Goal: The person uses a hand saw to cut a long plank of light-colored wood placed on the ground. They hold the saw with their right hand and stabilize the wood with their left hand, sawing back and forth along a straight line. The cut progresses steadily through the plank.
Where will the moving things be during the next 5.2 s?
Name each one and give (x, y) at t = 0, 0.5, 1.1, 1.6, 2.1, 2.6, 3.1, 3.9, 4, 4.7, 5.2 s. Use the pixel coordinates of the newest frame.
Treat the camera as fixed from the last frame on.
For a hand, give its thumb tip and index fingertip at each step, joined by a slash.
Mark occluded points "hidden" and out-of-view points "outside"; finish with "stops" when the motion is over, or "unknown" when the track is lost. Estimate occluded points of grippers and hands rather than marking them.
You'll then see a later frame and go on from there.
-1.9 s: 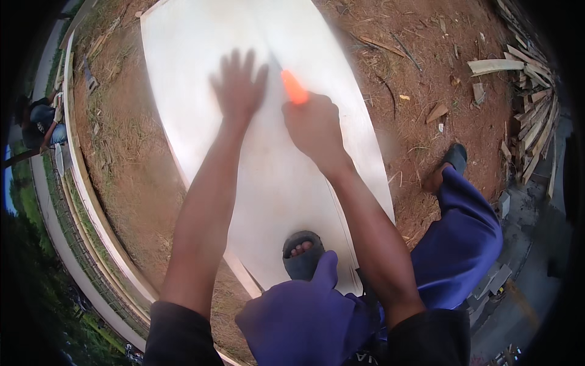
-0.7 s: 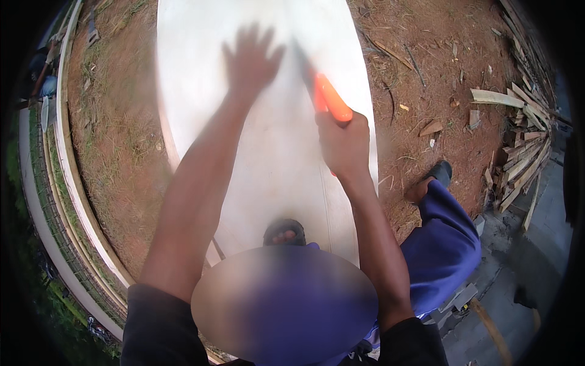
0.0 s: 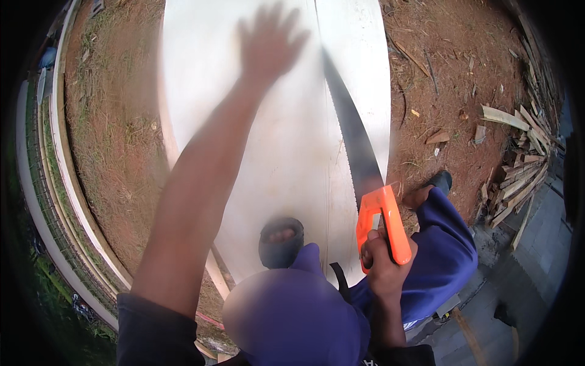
hand saw with orange handle: (368, 178) (355, 105) (359, 149) (349, 93) (346, 60) (342, 50) (352, 63) (354, 78) (359, 131) (370, 169) (361, 106)
right hand: (373, 233)/(370, 241) (355, 149)/(357, 167) (358, 202)/(358, 212) (347, 137)/(350, 153) (343, 97)/(344, 111) (337, 83)/(342, 98) (353, 98)/(354, 112) (348, 116)/(350, 129) (353, 178)/(355, 189) (377, 220)/(375, 230) (365, 144)/(361, 153)

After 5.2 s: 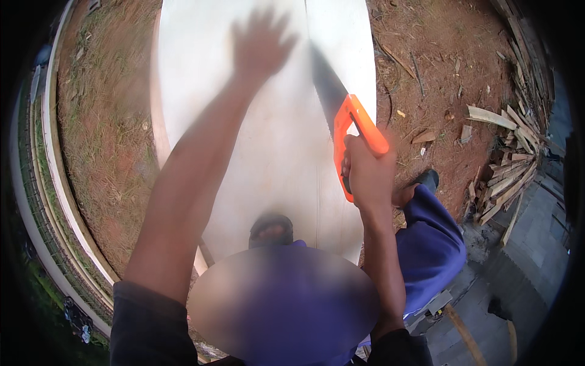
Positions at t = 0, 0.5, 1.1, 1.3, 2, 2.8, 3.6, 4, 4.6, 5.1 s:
hand saw with orange handle: (345, 102) (330, 77) (333, 103) (346, 209) (337, 90) (343, 141) (341, 171) (354, 201) (352, 208) (351, 211)
right hand: (349, 140)/(345, 149) (317, 116)/(323, 131) (326, 146)/(329, 161) (346, 250)/(346, 255) (333, 131)/(336, 146) (346, 183)/(344, 188) (342, 216)/(341, 219) (360, 243)/(357, 244) (354, 253)/(350, 245) (352, 255)/(350, 251)

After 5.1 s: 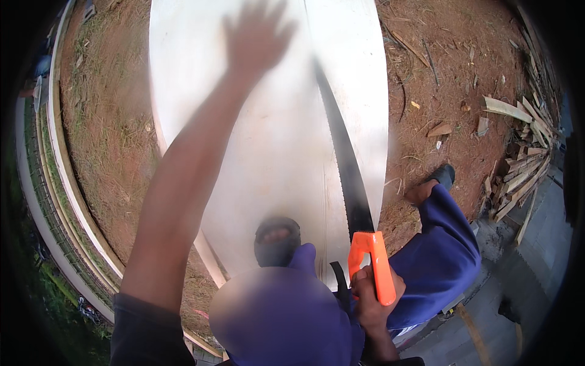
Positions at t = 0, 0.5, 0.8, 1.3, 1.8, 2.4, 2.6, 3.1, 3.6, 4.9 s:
hand saw with orange handle: (359, 214) (360, 194) (339, 71) (340, 99) (341, 135) (338, 89) (346, 102) (339, 66) (336, 59) (357, 176)
right hand: (359, 261)/(357, 258) (363, 249)/(361, 245) (340, 111)/(342, 124) (341, 142)/(343, 157) (345, 182)/(342, 188) (340, 132)/(339, 143) (348, 153)/(347, 166) (343, 109)/(343, 124) (334, 100)/(337, 112) (358, 228)/(356, 219)

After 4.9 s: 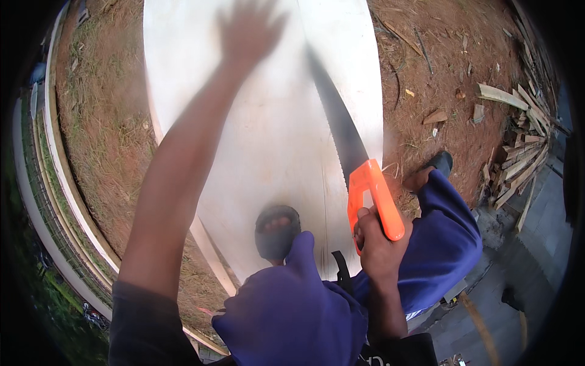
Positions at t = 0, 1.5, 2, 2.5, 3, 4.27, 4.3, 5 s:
hand saw with orange handle: (356, 161) (337, 52) (340, 110) (347, 162) (353, 215) (336, 106) (334, 81) (336, 90)
left hand: (281, 21)/outside (297, 12)/outside unknown
right hand: (359, 213)/(357, 204) (336, 92)/(340, 104) (341, 153)/(341, 165) (346, 200)/(345, 205) (353, 261)/(356, 262) (337, 166)/(341, 176) (332, 132)/(336, 144) (333, 139)/(338, 154)

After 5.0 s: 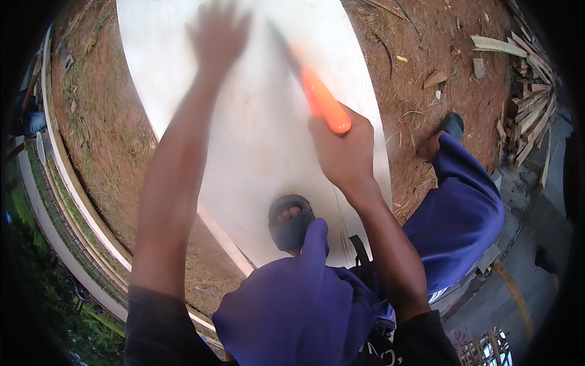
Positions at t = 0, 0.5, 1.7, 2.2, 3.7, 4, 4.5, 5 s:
hand saw with orange handle: (305, 71) (302, 55) (319, 91) (302, 55) (358, 181) (359, 190) (365, 212) (338, 137)
right hand: (315, 120)/(324, 134) (314, 117)/(322, 131) (330, 141)/(337, 154) (315, 102)/(322, 115) (374, 243)/(386, 216) (370, 258)/(384, 221) (376, 281)/(388, 247) (349, 186)/(346, 162)

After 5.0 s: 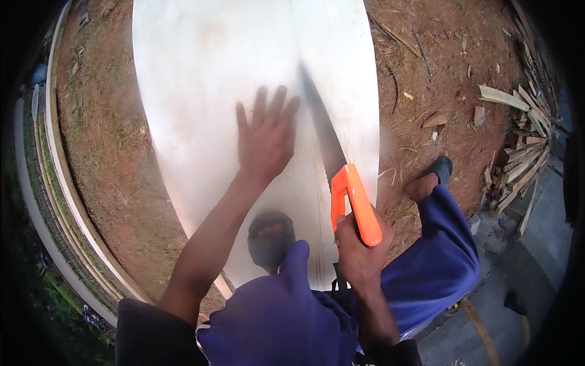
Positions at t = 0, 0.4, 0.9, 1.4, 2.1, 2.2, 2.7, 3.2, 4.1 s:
hand saw with orange handle: (340, 167) (322, 85) (340, 178) (351, 223) (326, 143) (336, 146) (331, 102) (335, 145) (355, 233)
right hand: (342, 217)/(343, 193) (326, 134)/(327, 140) (346, 221)/(342, 210) (356, 273)/(355, 277) (330, 193)/(328, 173) (337, 196)/(335, 183) (338, 147)/(337, 153) (340, 196)/(336, 198) (361, 284)/(360, 291)

